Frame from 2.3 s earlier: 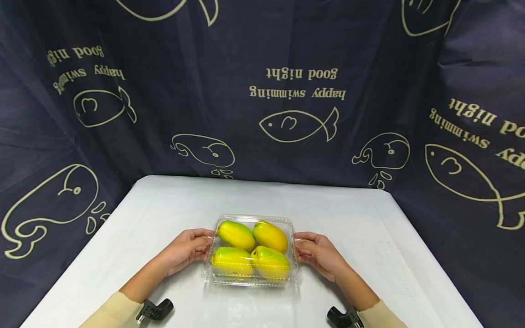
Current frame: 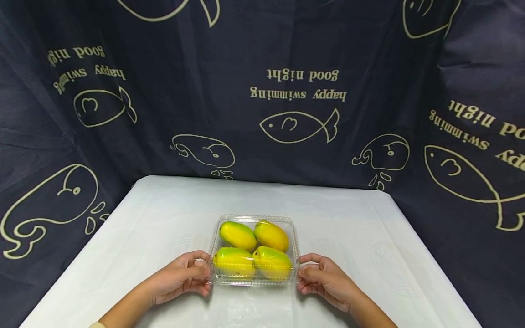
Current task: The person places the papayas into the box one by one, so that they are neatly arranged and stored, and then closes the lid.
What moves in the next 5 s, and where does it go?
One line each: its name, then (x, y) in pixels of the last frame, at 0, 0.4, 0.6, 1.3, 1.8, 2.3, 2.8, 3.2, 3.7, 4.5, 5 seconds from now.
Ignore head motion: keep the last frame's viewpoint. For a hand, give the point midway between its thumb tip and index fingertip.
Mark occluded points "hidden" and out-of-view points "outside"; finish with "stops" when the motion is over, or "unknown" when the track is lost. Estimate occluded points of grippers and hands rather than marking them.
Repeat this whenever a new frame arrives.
clear plastic box of papayas: (253, 251) (253, 251) (254, 251) (254, 251) (254, 250) (255, 249) (254, 248) (255, 247) (256, 246) (258, 241) (259, 241)
right hand: (298, 270) (297, 276) (298, 280) (300, 284) (298, 282) (299, 282) (298, 280) (298, 280) (300, 278) (302, 274) (301, 273)

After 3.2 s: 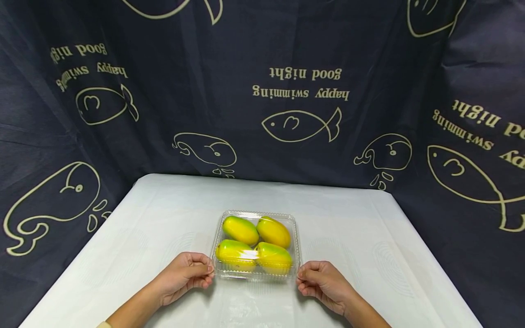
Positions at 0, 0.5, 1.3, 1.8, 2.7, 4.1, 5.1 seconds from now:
left hand: (211, 273) (213, 271) (216, 267) stops
right hand: (300, 279) (301, 277) (304, 273) (303, 272) (303, 272) (302, 270) (306, 269)

